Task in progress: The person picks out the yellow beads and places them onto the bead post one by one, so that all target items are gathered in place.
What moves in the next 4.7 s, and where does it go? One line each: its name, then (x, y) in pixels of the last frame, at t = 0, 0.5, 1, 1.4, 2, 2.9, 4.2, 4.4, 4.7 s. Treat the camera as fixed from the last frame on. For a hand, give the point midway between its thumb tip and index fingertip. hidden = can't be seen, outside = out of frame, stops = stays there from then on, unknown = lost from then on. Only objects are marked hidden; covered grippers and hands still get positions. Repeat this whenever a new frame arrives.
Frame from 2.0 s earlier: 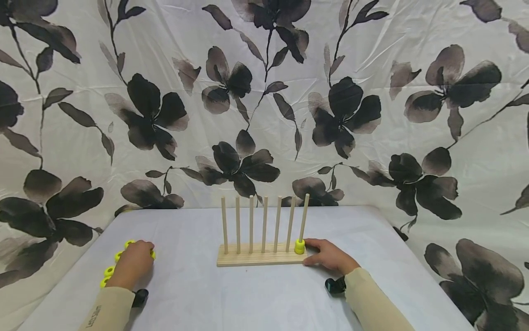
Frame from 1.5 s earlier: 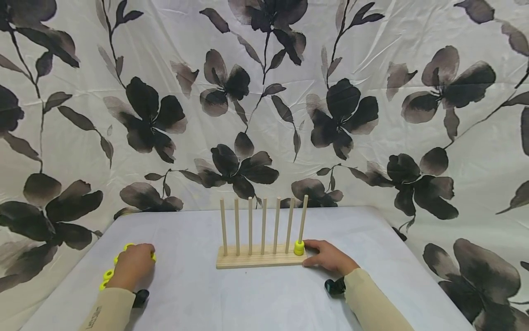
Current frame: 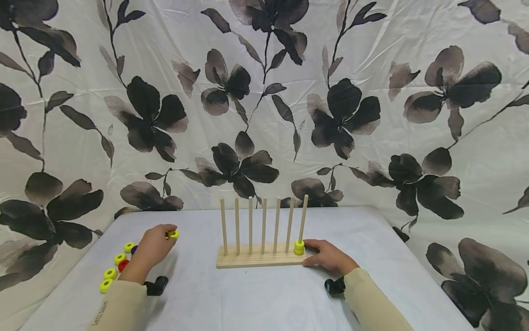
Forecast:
yellow bead: (173, 234) (178, 227) (189, 213) (194, 202) (201, 192) (223, 184) (264, 181) (271, 182) (280, 183)
left hand: (170, 234) (175, 227) (185, 212) (190, 201) (197, 192) (218, 184) (259, 182) (265, 182) (274, 183)

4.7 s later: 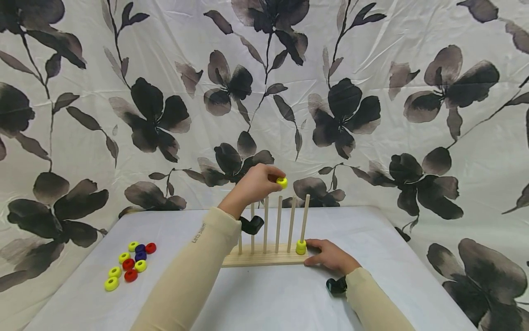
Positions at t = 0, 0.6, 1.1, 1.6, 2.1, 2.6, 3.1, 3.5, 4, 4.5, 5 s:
yellow bead: (282, 182) (297, 186) (305, 190) (309, 192) (302, 238) stops
left hand: (276, 182) (291, 185) (298, 189) (301, 191) (300, 192) (288, 191) (262, 189) (239, 190) (214, 196) (191, 205) (173, 214)

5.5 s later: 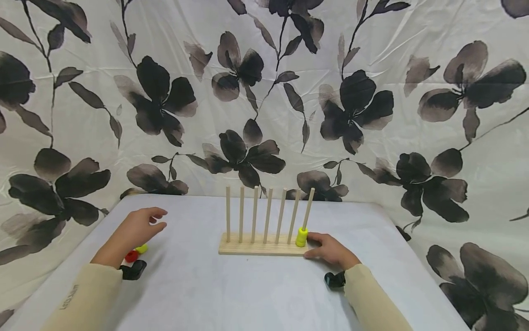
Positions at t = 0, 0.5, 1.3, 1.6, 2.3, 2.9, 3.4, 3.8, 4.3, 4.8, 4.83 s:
yellow bead: (142, 248) (142, 248) (142, 248) (145, 247) (146, 248) (157, 240) (168, 236) (175, 234) (185, 230) (193, 225) (193, 224)
left hand: (162, 220) (148, 234) (143, 245) (141, 247) (142, 249) (152, 237) (165, 233) (171, 231) (181, 227) (190, 223) (191, 222)

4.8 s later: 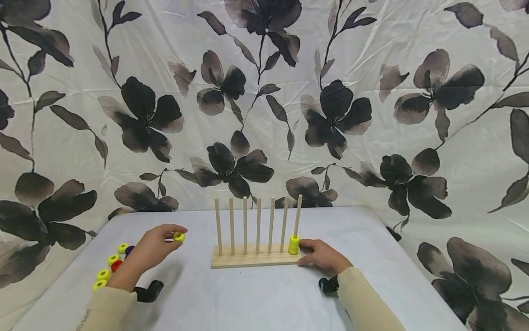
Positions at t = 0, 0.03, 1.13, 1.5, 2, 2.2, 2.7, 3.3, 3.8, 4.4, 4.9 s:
yellow bead: (179, 237) (179, 236) (201, 203) (208, 192) (223, 184) (232, 182) (251, 181) (273, 183) (284, 185) (294, 190) (298, 192)
left hand: (179, 237) (180, 236) (198, 202) (205, 191) (220, 184) (227, 182) (246, 181) (268, 183) (278, 186) (288, 190) (292, 191)

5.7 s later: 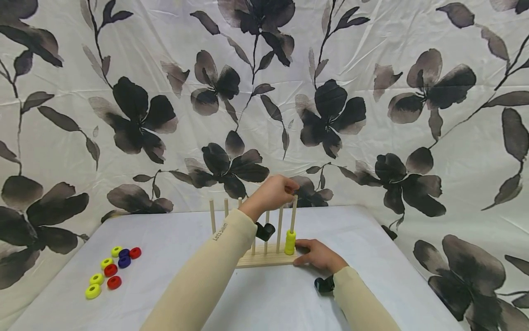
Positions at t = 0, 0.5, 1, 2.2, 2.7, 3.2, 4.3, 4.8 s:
left hand: (288, 193) (281, 191) (265, 189) (216, 196) (200, 202) (184, 206) (149, 223) (134, 233)

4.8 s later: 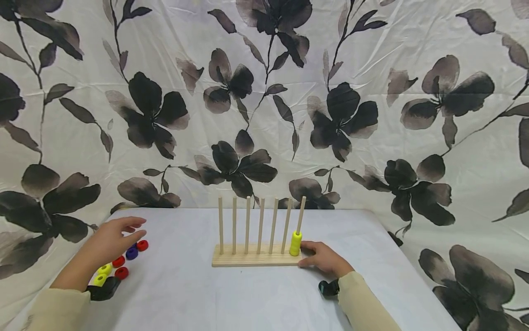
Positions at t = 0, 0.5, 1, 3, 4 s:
yellow bead: (99, 280) (99, 280) (99, 280) hidden (131, 262)
left hand: (143, 228) (118, 239) (110, 256) unknown

